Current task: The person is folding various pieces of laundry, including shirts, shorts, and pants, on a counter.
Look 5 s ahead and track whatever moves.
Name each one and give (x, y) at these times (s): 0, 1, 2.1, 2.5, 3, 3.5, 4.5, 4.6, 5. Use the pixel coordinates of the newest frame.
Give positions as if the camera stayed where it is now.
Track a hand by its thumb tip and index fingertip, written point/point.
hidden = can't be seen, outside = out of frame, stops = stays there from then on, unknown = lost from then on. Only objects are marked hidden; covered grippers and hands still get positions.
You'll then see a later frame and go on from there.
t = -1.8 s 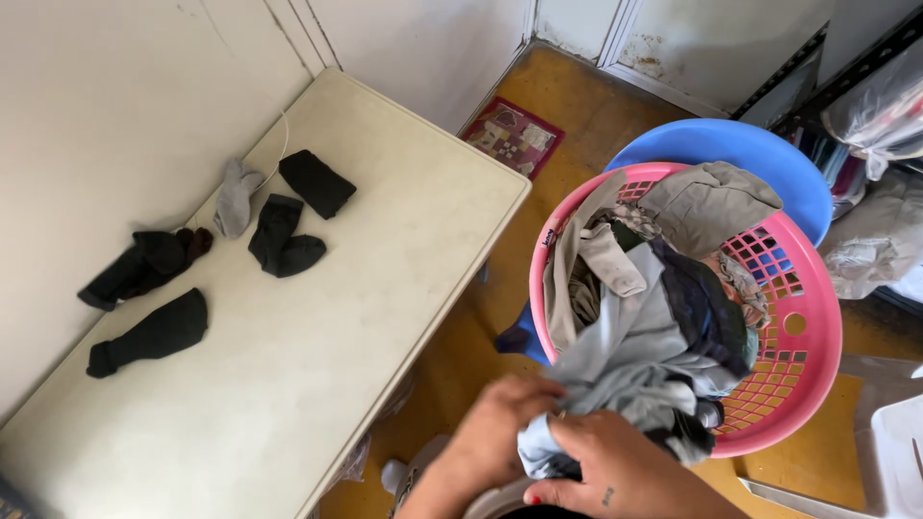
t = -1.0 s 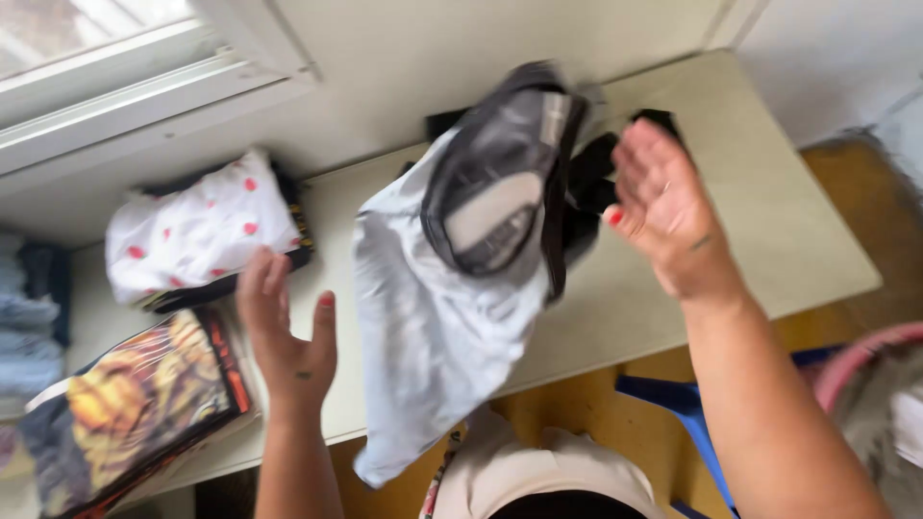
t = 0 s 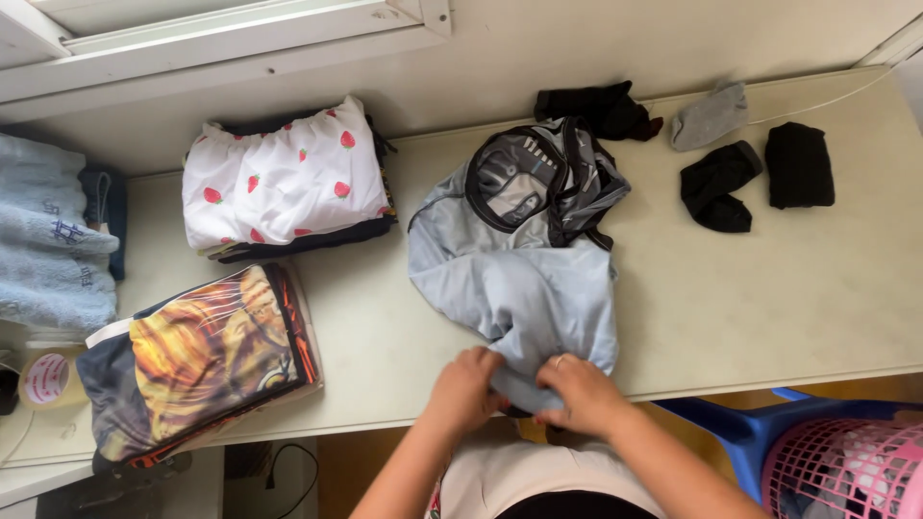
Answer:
gray and blue basketball jersey: (522, 259) (682, 307) (582, 228) (653, 262) (612, 264) (670, 181) (580, 327) (583, 330) (590, 319)
black sock with brown toe: (594, 110) (594, 110) (594, 110) (594, 110) (594, 110) (594, 110) (594, 110) (594, 110) (567, 137)
right hand: (546, 394)/(548, 373) (532, 416)/(534, 409) (554, 403)/(542, 363) (859, 384)/(891, 373) (803, 355)/(797, 314) outside (672, 312)/(668, 305) (656, 303)/(652, 300) (564, 179)/(555, 169)

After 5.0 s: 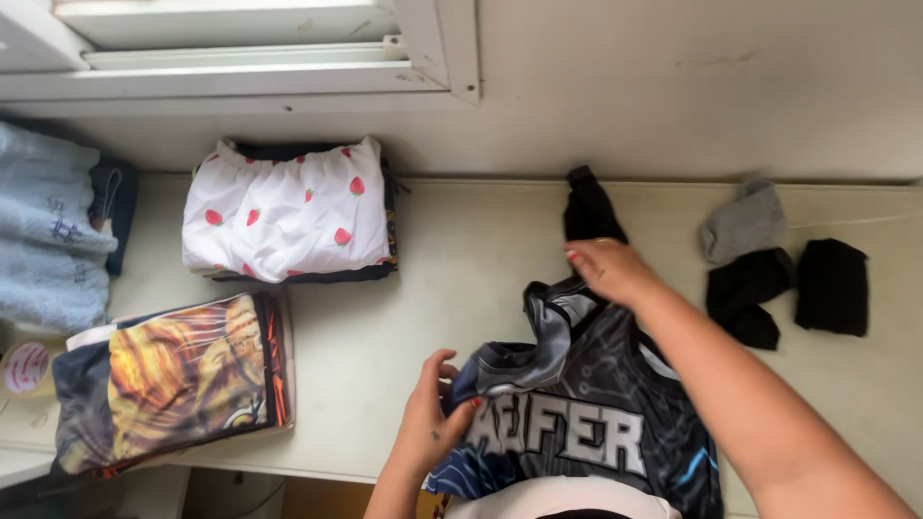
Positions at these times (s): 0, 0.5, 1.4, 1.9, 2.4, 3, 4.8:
gray and blue basketball jersey: (577, 418) (562, 397) (565, 401) (563, 405) (568, 392) (567, 387) (713, 381)
black sock with brown toe: (591, 211) (687, 202) stops
left hand: (478, 402)/(460, 353) (452, 395)/(441, 364) (512, 300)/(512, 276) (514, 242)/(522, 247) (497, 240)/(514, 225) (477, 240)/(485, 236) (467, 493)/(466, 472)
right hand: (580, 252)/(573, 238) (491, 329)/(476, 313) (653, 398)/(659, 385) (697, 418)/(707, 408) (645, 289)/(659, 283) (738, 252)/(736, 258) unknown

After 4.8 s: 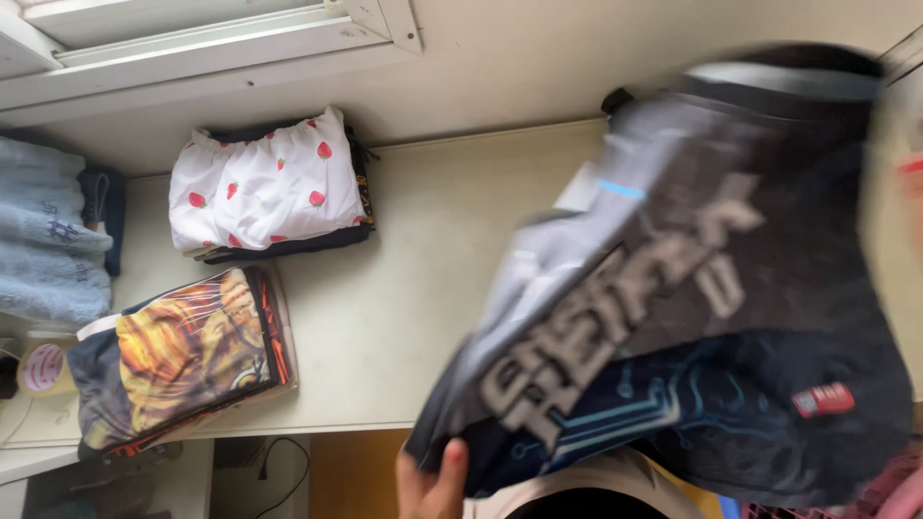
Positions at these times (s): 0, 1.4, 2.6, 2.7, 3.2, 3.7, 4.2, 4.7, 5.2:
gray and blue basketball jersey: (678, 296) (564, 384) (608, 255) (612, 242) (574, 344) (563, 344) (563, 353) (580, 332) (584, 349)
left hand: (468, 436)/(466, 421) (334, 349)/(318, 349) (195, 211)/(202, 207) (187, 213)/(188, 210) (308, 358)/(293, 353) (436, 376)/(429, 346) (448, 334)/(442, 324) (467, 242)/(471, 229) (455, 246)/(458, 234)

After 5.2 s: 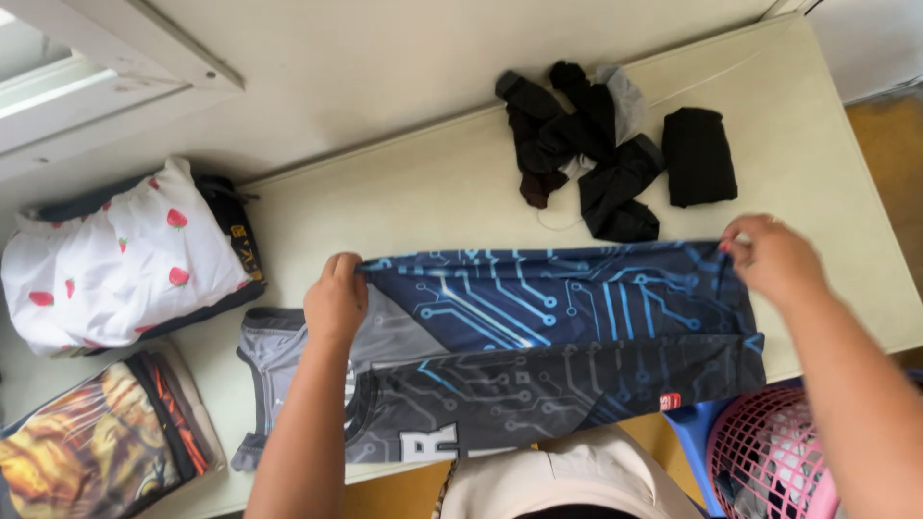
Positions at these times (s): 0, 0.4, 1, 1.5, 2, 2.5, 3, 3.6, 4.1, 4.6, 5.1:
gray and blue basketball jersey: (512, 353) (504, 384) (506, 386) (515, 366) (531, 370) (518, 378) (425, 389) (488, 386) (572, 347) (582, 345) (588, 353)
left hand: (356, 273)/(355, 261) (347, 330)/(348, 318) (293, 347)/(296, 318) (284, 392)/(287, 363) (399, 397)/(401, 383) (300, 387)/(294, 383) (292, 361)/(283, 348) (375, 347)/(362, 329) (482, 385)/(459, 330) (464, 337)/(434, 297) (464, 329)/(458, 310)
right hand: (726, 247)/(729, 239) (802, 290)/(804, 291) (731, 325)/(751, 324) (775, 309)/(804, 311) (802, 324)/(820, 330) (700, 318)/(729, 279) (329, 479)/(316, 474) (449, 451)/(443, 430) (781, 315)/(785, 312) (786, 294)/(799, 296) (806, 301)/(808, 287)

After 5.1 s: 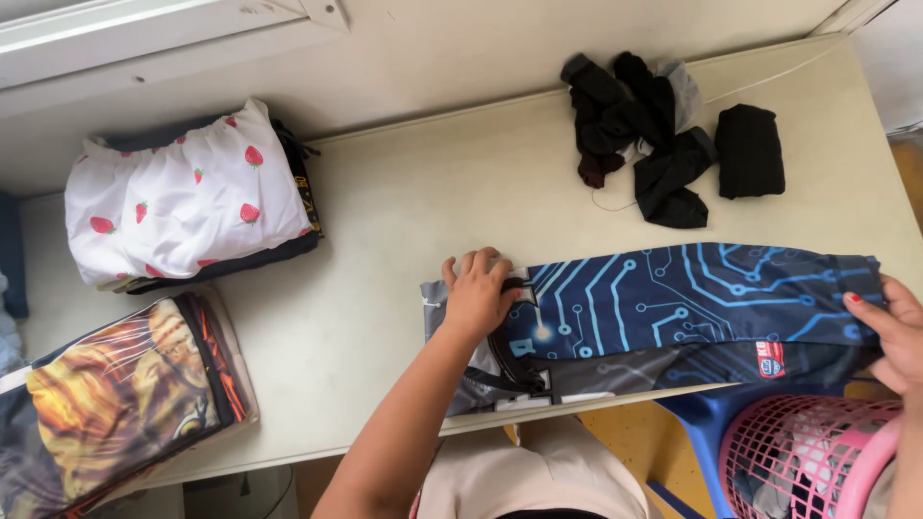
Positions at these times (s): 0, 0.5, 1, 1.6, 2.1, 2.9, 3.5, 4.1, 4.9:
gray and blue basketball jersey: (649, 324) (517, 341) (525, 338) (56, 503) (31, 437) (17, 433) (45, 430) stops
white sock: hidden hidden hidden hidden hidden hidden hidden (911, 491) (625, 362)
left hand: (517, 298)/(512, 279) (447, 328)/(473, 316) (452, 344)/(422, 339) (37, 515)/(17, 473) (26, 467)/(18, 438) (98, 395)/(64, 370) (263, 425)/(235, 385) (584, 509)/(591, 471) (678, 415)/(695, 399)
right hand: (846, 301)/(846, 289) (526, 383)/(518, 320) (613, 322)/(631, 315) (321, 368)/(306, 334) (199, 390)/(186, 352) (140, 362)/(140, 311) (426, 394)/(465, 356) outside/(862, 518) outside

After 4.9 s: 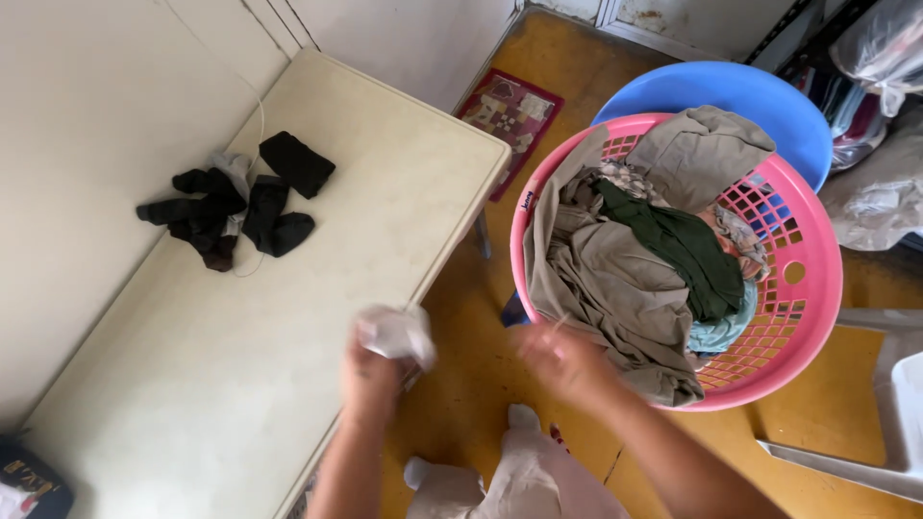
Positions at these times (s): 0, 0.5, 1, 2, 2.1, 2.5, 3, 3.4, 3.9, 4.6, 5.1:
dark green boxer briefs: (681, 252) (679, 248) (244, 503) (308, 459) (310, 453) (211, 490) (194, 493) (180, 434) (25, 355) (250, 364) (227, 426)
white sock: (395, 334) (290, 201) stops
left hand: (391, 342)/(397, 320) (384, 400)/(387, 382) outside outside outside/(239, 510) outside outside outside outside (203, 517)/(199, 516) outside
right hand: (532, 369)/(525, 348) (633, 292)/(641, 281) (333, 477)/(297, 461) (361, 389)/(364, 375) (363, 387)/(368, 370) (255, 457)/(284, 446) (199, 503)/(193, 508) (279, 336)/(276, 339) (139, 270)/(148, 240) (211, 276)/(185, 253) (336, 478)/(304, 483)

